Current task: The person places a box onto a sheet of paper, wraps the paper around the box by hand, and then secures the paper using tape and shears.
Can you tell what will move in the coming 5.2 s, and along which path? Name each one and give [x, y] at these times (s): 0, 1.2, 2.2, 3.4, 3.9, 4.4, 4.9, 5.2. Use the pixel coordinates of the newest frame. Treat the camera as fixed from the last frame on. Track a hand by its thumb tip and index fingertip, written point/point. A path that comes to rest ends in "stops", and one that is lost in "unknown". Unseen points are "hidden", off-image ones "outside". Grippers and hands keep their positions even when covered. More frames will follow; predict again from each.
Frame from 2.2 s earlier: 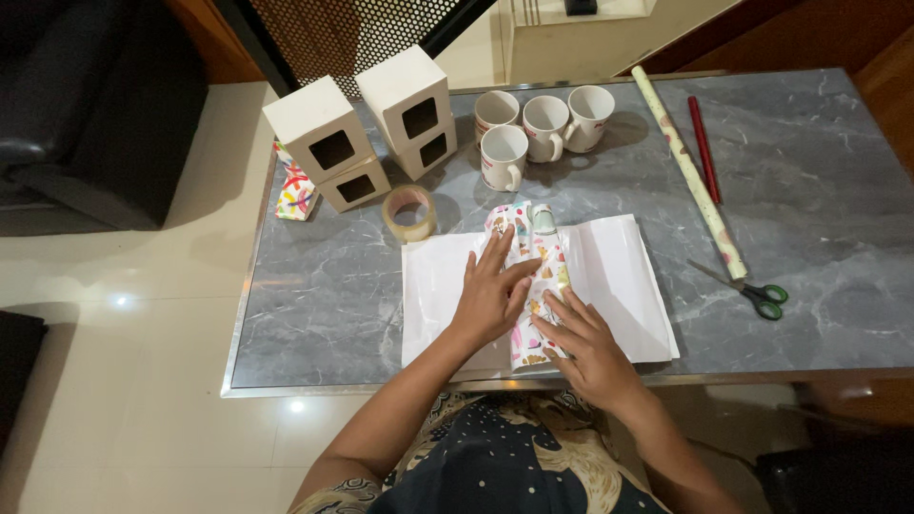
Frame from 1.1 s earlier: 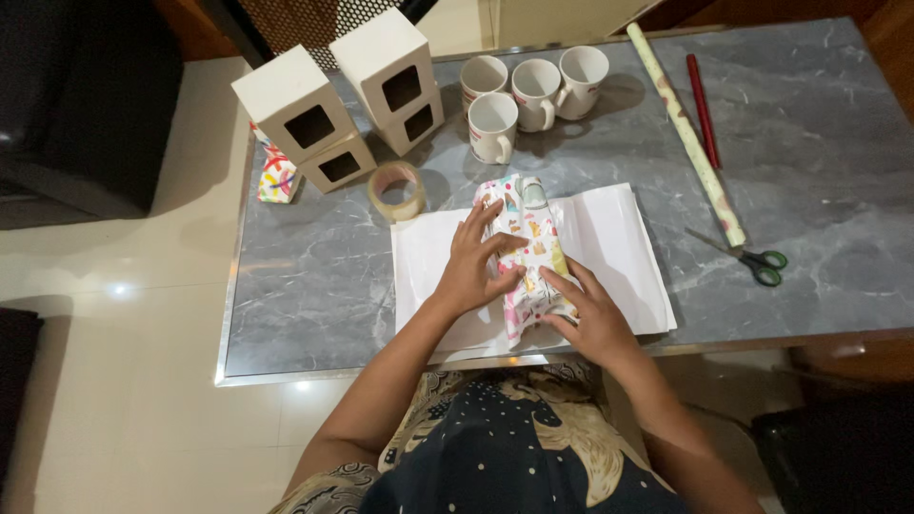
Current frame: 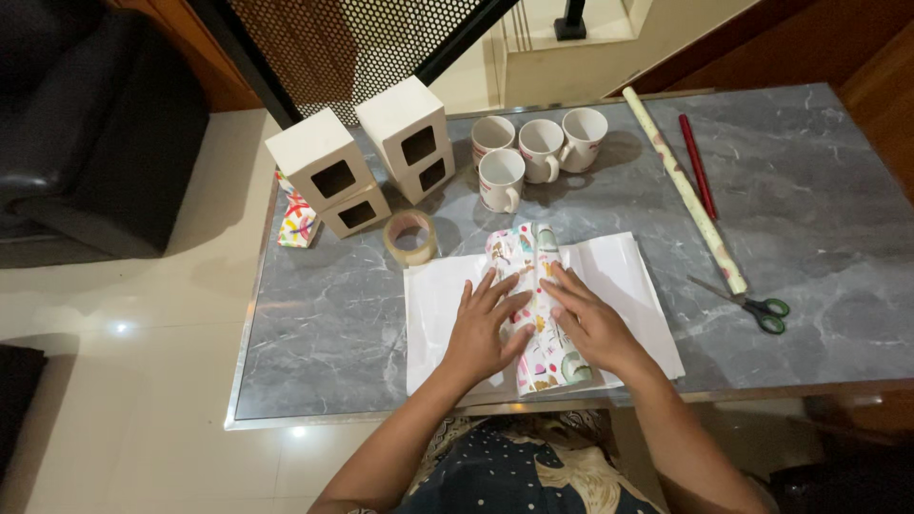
left hand: [528, 328]/[527, 295] [511, 325]/[519, 291] [513, 300]/[512, 243] [511, 309]/[510, 298] [512, 314]/[513, 304] [524, 329]/[525, 312] [528, 327]/[523, 309] [526, 323]/[519, 303]
right hand: [554, 310]/[545, 280] [560, 296]/[556, 264] [545, 319]/[533, 273] [536, 323]/[525, 282] [540, 314]/[522, 279] [530, 319]/[519, 272] [531, 318]/[520, 277] [531, 318]/[523, 283]

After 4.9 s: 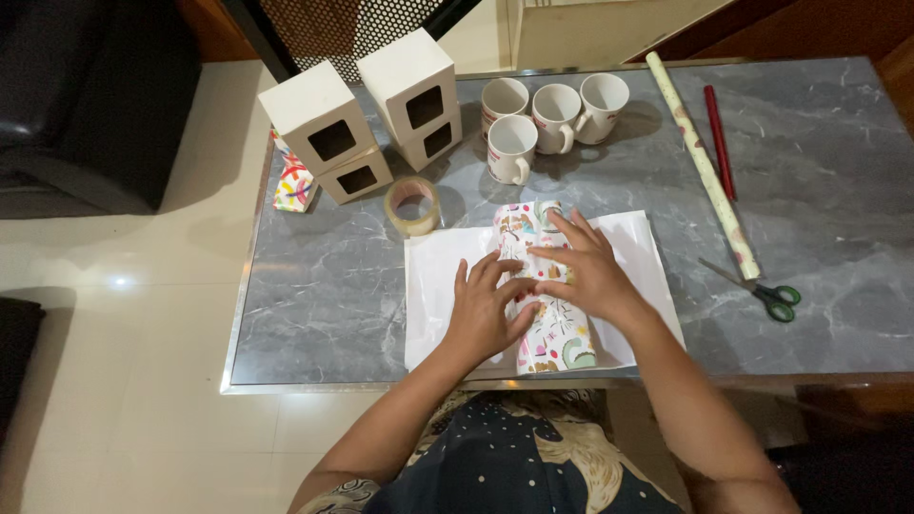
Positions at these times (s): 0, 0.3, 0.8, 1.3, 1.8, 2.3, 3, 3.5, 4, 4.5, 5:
patterned wrapping paper sheet with white back: [541, 287] [537, 287] [540, 290] [549, 294] [535, 305] stops
roll of clear packing tape: [413, 206] [413, 206] [413, 206] [414, 217] [426, 213] [486, 291] [470, 309] [470, 308] [473, 318] [473, 328] [484, 314]
left hand: [536, 309]/[533, 290] [535, 305]/[529, 284] [538, 318]/[526, 267] [429, 240]/[408, 207] [418, 236]/[419, 228] [458, 302]/[473, 293] [456, 309]/[477, 298] [455, 338]/[478, 301] [465, 321]/[485, 316] [475, 329]/[491, 321] [472, 338]/[497, 308]
right hand: [539, 300]/[530, 257] [539, 300]/[533, 264] [543, 316]/[531, 263] [574, 278]/[572, 244] [562, 299]/[563, 266] [512, 294]/[503, 233] [499, 294]/[473, 260] [499, 289]/[482, 254] [486, 310]/[467, 265] [485, 306]/[462, 279] [500, 293]/[480, 265]

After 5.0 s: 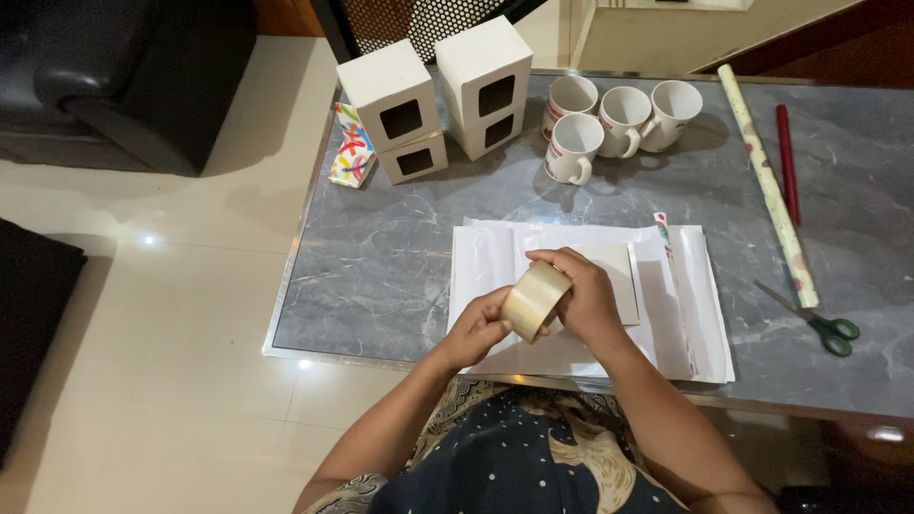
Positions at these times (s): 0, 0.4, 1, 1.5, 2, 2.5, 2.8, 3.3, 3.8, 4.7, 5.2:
roll of clear packing tape: [536, 301] [533, 294] [531, 294] [532, 296] [527, 289] [514, 273] [524, 310] [533, 312] [532, 307] [513, 281] [519, 316]
left hand: [513, 325]/[541, 300] [510, 313]/[531, 294] [512, 311]/[534, 296] [523, 318]/[541, 300] [509, 291]/[528, 278] [493, 275]/[488, 261] [512, 314]/[517, 304] [516, 317]/[528, 308] [519, 329]/[526, 309] [491, 288]/[460, 250] [498, 318]/[513, 311]
right hand: [545, 285]/[530, 254] [546, 286]/[530, 247] [550, 281]/[534, 245] [545, 283]/[528, 250] [542, 275]/[537, 247] [520, 291]/[524, 276] [534, 296]/[534, 294] [541, 291]/[540, 295] [540, 285]/[539, 291] [521, 300]/[522, 290] [526, 300]/[529, 305]

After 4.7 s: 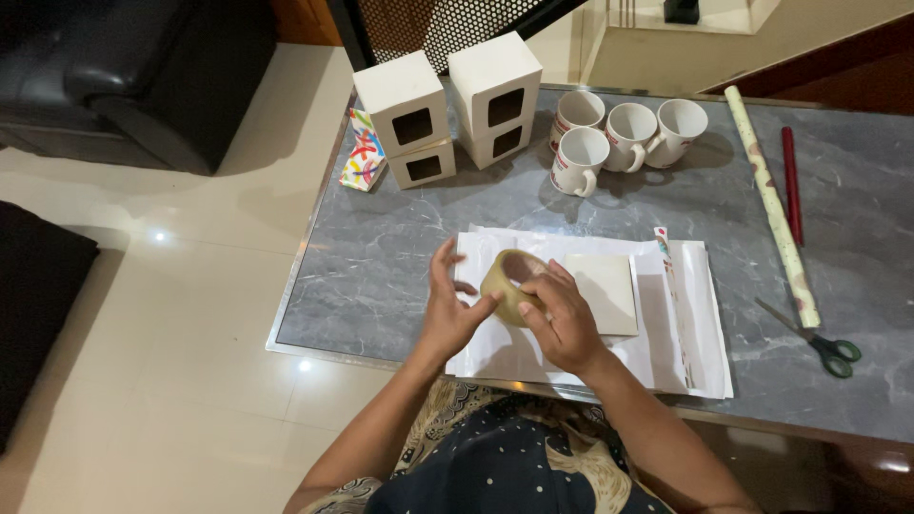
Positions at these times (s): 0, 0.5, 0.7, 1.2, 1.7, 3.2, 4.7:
roll of clear packing tape: [516, 287] [520, 322] [522, 325] [521, 325] [523, 326] [538, 332] [544, 292]
left hand: [493, 293]/[464, 254] [500, 323]/[515, 317] [500, 326]/[515, 319] [504, 318]/[518, 317] [507, 315]/[520, 316] [532, 354]/[520, 317] [520, 313]/[516, 282]
right hand: [524, 306]/[525, 296] [528, 306]/[531, 311] [527, 312]/[533, 315] [526, 311]/[534, 315] [527, 310]/[536, 313] [547, 301]/[545, 317] [559, 297]/[560, 297]

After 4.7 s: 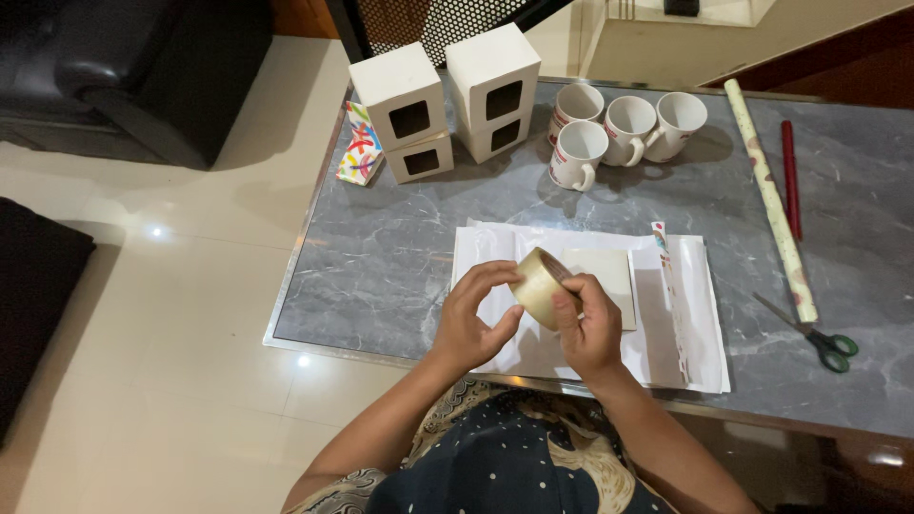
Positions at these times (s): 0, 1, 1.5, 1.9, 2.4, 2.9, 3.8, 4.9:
roll of clear packing tape: [544, 288] [544, 282] [525, 333] [522, 335] [525, 333] [525, 334] [531, 326] [553, 301]
left hand: [519, 309]/[516, 278] [527, 304]/[517, 275] [514, 335]/[522, 317] [500, 328]/[521, 327] [506, 328]/[520, 331] [506, 326]/[518, 330] [505, 325]/[521, 323] [518, 311]/[536, 277]
right hand: [559, 293]/[560, 293] [545, 306]/[554, 297] [533, 315]/[537, 319] [530, 318]/[535, 323] [530, 322]/[539, 328] [530, 324]/[539, 330] [529, 323]/[540, 330] [535, 316]/[552, 320]

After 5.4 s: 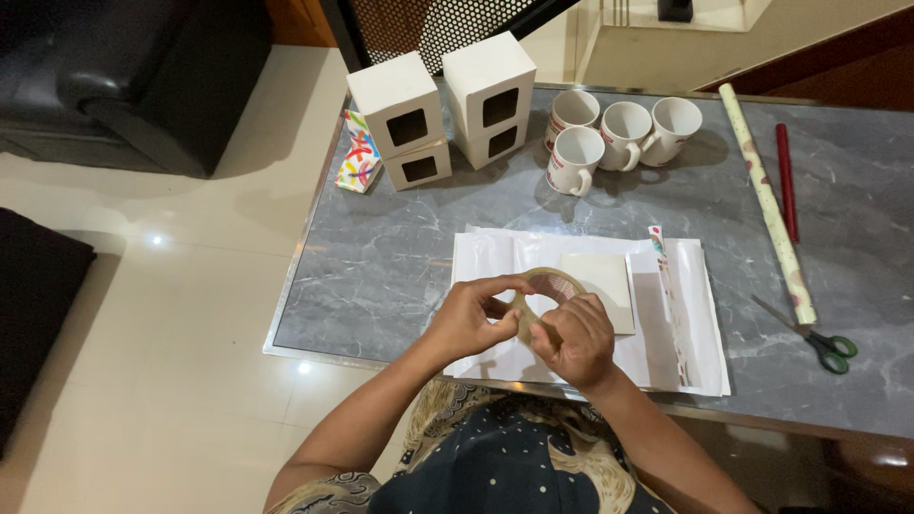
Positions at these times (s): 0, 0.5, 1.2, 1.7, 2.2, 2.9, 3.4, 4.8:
roll of clear packing tape: [550, 306] [556, 297] [557, 293] [543, 301] [534, 293] [512, 294] [511, 297] [519, 316]
left hand: [510, 317]/[528, 292] [520, 299]/[520, 276] [521, 305]/[517, 298] [532, 301]/[519, 288] [514, 300]/[497, 263] [497, 310]/[498, 266] [492, 306]/[506, 271] [501, 310]/[504, 259]
right hand: [531, 321]/[547, 327] [535, 311]/[551, 312] [528, 315]/[544, 314] [545, 313]/[551, 308] [558, 305]/[554, 300] [510, 325]/[526, 307] [501, 333]/[516, 326] [518, 326]/[527, 297]

